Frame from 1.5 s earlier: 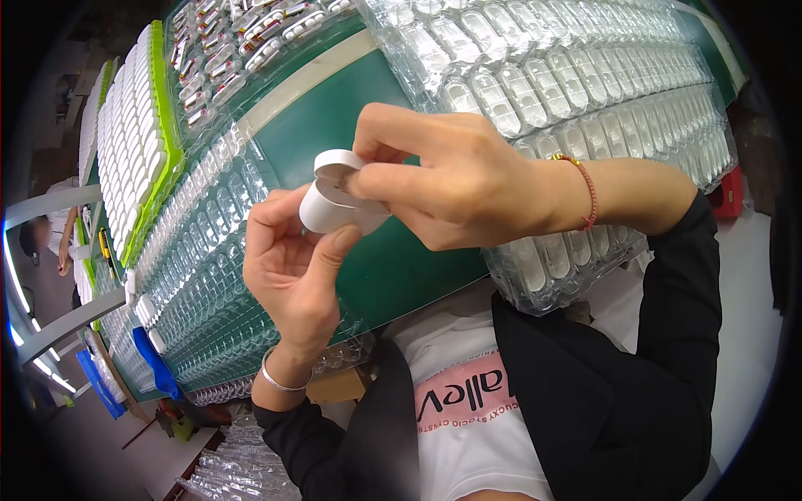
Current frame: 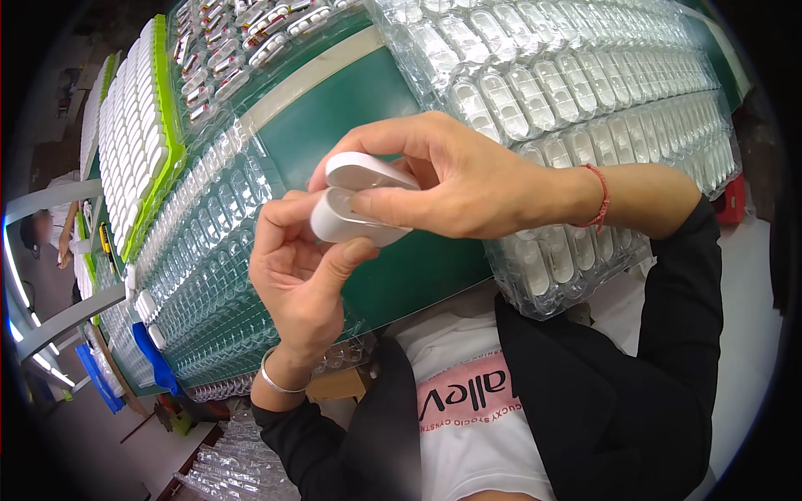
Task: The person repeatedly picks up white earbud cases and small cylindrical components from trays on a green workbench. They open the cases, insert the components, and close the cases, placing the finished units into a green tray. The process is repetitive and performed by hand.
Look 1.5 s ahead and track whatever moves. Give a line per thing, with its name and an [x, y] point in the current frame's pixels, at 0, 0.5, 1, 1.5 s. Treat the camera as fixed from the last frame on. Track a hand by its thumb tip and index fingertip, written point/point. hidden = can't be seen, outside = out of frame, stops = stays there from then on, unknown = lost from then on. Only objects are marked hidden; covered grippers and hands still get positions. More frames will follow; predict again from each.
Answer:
white earbud case: [358, 207] [358, 224] [333, 184] [296, 213]
left hand: [367, 247]/[326, 206] [363, 260]/[323, 216] [348, 224]/[314, 166] [334, 243]/[260, 183]
right hand: [362, 207]/[332, 193] [372, 219]/[336, 179] [373, 226]/[376, 212] [318, 237]/[334, 228]

